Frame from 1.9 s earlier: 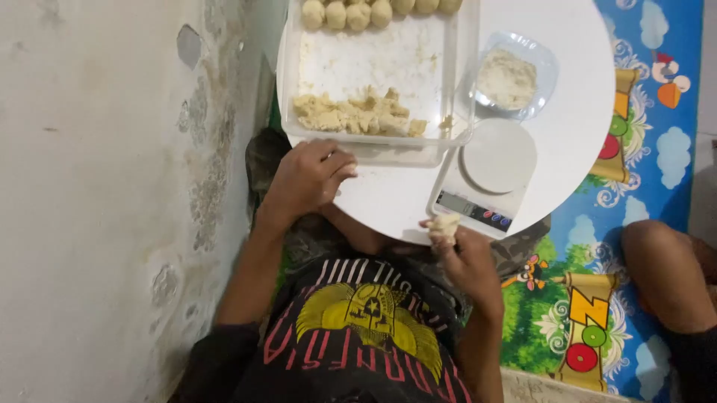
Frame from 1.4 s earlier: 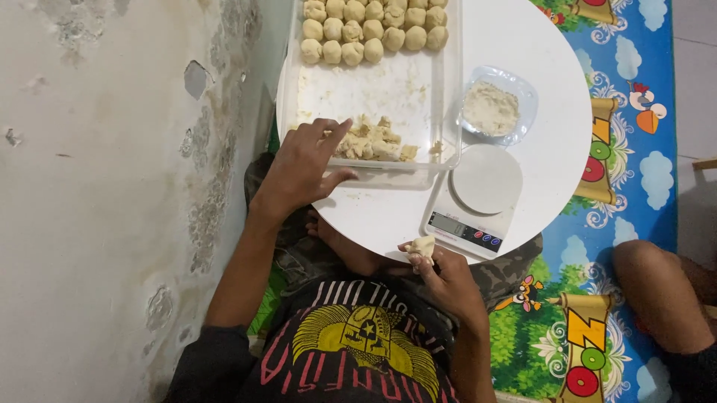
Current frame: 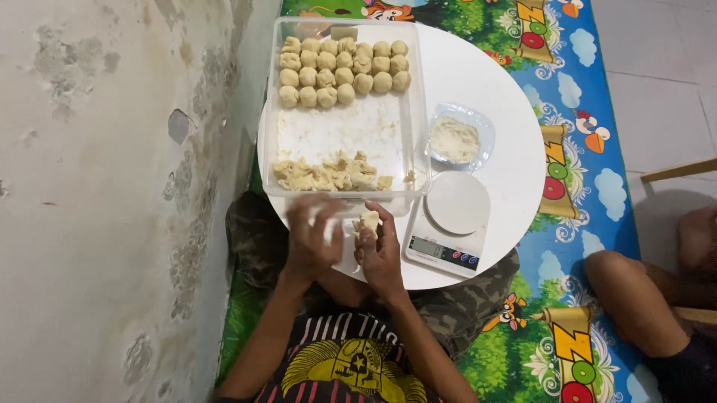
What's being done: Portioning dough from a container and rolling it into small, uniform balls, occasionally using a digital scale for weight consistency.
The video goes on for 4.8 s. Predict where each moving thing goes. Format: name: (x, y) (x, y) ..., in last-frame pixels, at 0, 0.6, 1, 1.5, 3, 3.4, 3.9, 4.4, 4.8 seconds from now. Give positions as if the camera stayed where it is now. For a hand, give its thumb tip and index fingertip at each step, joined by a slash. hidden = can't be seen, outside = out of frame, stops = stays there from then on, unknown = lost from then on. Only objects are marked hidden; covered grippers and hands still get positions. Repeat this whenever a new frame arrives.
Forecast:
pale dough piece: (369, 222) (368, 221) (361, 219) (361, 233) (365, 233) (361, 241) (360, 240) (350, 241) (366, 246)
left hand: (340, 217)/(346, 201) (372, 233)/(369, 202) (357, 222)/(367, 208) (349, 223)/(352, 237) (362, 241)/(379, 206) (361, 243)/(365, 233) (353, 242)/(367, 230) (343, 226)/(348, 236) (357, 234)/(380, 230)
right hand: (367, 228)/(368, 203) (384, 243)/(381, 198) (374, 229)/(374, 200) (353, 237)/(354, 229) (365, 241)/(358, 242) (367, 252)/(348, 251) (359, 246)/(352, 243) (354, 247)/(349, 261) (359, 251)/(356, 254)

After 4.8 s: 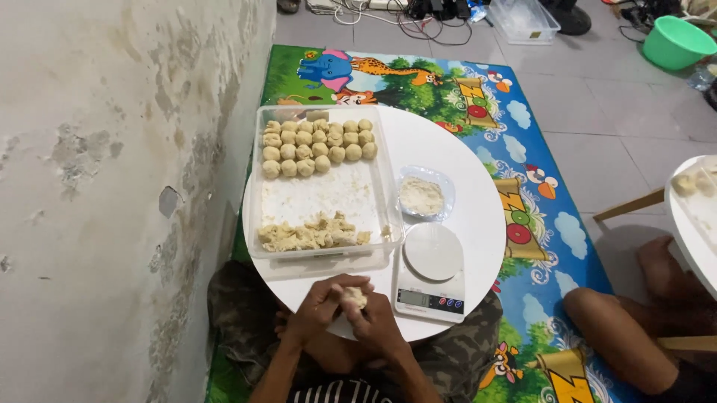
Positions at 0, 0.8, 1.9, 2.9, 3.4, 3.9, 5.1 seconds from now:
pale dough piece: (354, 298) (351, 289) (341, 290) (342, 294) (354, 281) (349, 284) (348, 288)
left hand: (344, 287)/(366, 281) (343, 285)/(342, 306) (326, 286)/(339, 286) (346, 315)/(342, 290) (364, 301)/(358, 259) (342, 278)/(350, 290) (338, 279)/(350, 287)
right hand: (348, 304)/(346, 308) (360, 294)/(353, 317) (352, 296)/(352, 308) (332, 313)/(341, 305) (365, 283)/(358, 310) (352, 288)/(357, 313) (346, 295)/(348, 294)

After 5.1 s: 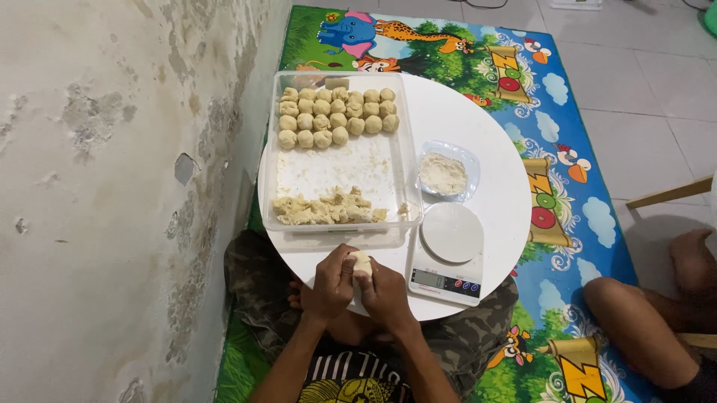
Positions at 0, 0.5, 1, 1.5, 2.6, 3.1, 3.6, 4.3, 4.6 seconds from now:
pale dough piece: (361, 264) (354, 261) (359, 262) (356, 260) (352, 269) (369, 255) (361, 267) (451, 171) (449, 177)
left hand: (352, 254)/(363, 263) (357, 256)/(363, 256) (363, 267)/(367, 229) (356, 256)/(365, 253) (343, 262)/(358, 260) (378, 276)/(369, 234) (347, 252)/(363, 261) (359, 259)/(367, 255) (362, 258)/(371, 257)
right hand: (359, 272)/(361, 271) (367, 267)/(366, 287) (358, 268)/(362, 274) (376, 262)/(361, 283) (352, 278)/(361, 288) (378, 262)/(371, 287) (362, 271)/(369, 294) (457, 182)/(460, 170) (459, 185)/(459, 173)

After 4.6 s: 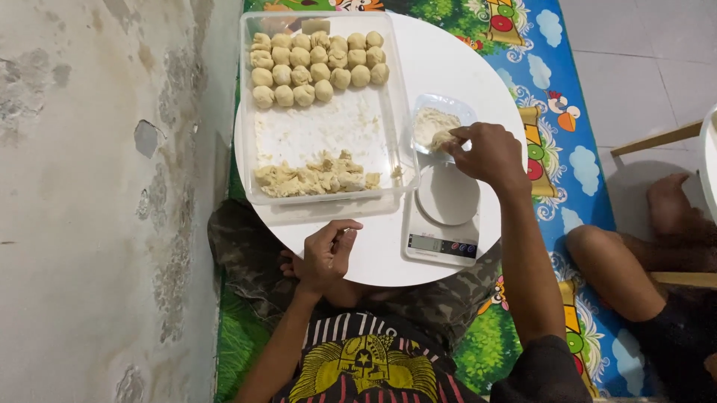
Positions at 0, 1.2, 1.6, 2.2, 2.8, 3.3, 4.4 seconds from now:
pale dough piece: (444, 140) (452, 123) (453, 119) (368, 140) (332, 133) (339, 134) (348, 166)
left hand: (352, 229)/(362, 227) (350, 233)/(361, 232) (351, 234)/(362, 232) (320, 162)/(336, 161) (297, 100)/(335, 118) (297, 102)/(320, 111) (330, 155)/(343, 179)
right hand: (455, 148)/(455, 135) (456, 121)/(461, 123) (465, 119)/(461, 107) (377, 142)/(366, 123) (346, 134)/(342, 126) (349, 139)/(349, 133) (343, 168)/(358, 185)

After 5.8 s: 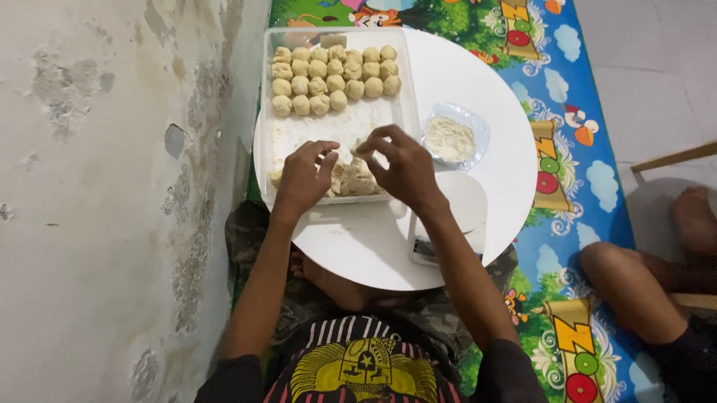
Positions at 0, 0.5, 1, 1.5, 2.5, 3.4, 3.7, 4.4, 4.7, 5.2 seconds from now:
pale dough piece: (361, 149) (373, 173) (370, 217) hidden hidden (363, 226) (357, 232) (347, 245) (366, 242) (365, 238)
left hand: (335, 154)/(338, 147) (371, 210)/(359, 160) (377, 222)/(372, 213) (333, 218)/(335, 215) (344, 199)/(353, 208) (305, 238)/(311, 221) (334, 244)/(340, 231) (367, 229)/(358, 237) (379, 235)/(374, 230) (335, 211)/(335, 194)
right hand: (368, 159)/(364, 154) (369, 175)/(375, 162) (393, 188)/(369, 202) (415, 194)/(396, 226) (360, 233)/(359, 206) (364, 199)/(350, 202) (358, 216)/(373, 230) (387, 220)/(363, 192) (377, 216)/(352, 213) (354, 225)/(335, 226)

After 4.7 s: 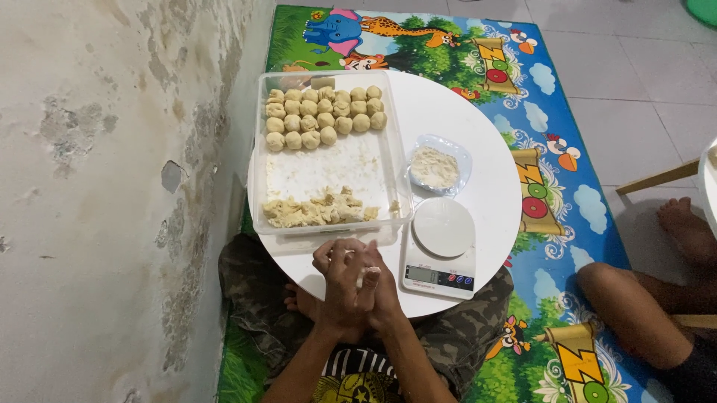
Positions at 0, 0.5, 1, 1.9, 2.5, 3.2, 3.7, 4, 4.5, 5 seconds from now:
pale dough piece: (365, 275) (365, 271) (364, 268) (360, 260) (356, 255) (344, 266) (353, 250) (355, 255) (335, 261) (364, 263)
left hand: (377, 268)/(373, 263) (333, 247)/(333, 230) (351, 268)/(351, 264) (356, 290)/(356, 280) (360, 297)/(359, 268) (345, 270)/(347, 267) (351, 267)/(365, 250) (361, 266)/(364, 234) (339, 253)/(348, 269) (368, 273)/(378, 248)
right hand: (375, 249)/(351, 247) (353, 259)/(335, 261) (382, 242)/(357, 257) (385, 242)/(375, 239) (371, 247)/(350, 243) (353, 269)/(343, 249) (367, 251)/(343, 256) (363, 251)/(352, 271) (350, 267)/(345, 280) (367, 266)/(359, 259)

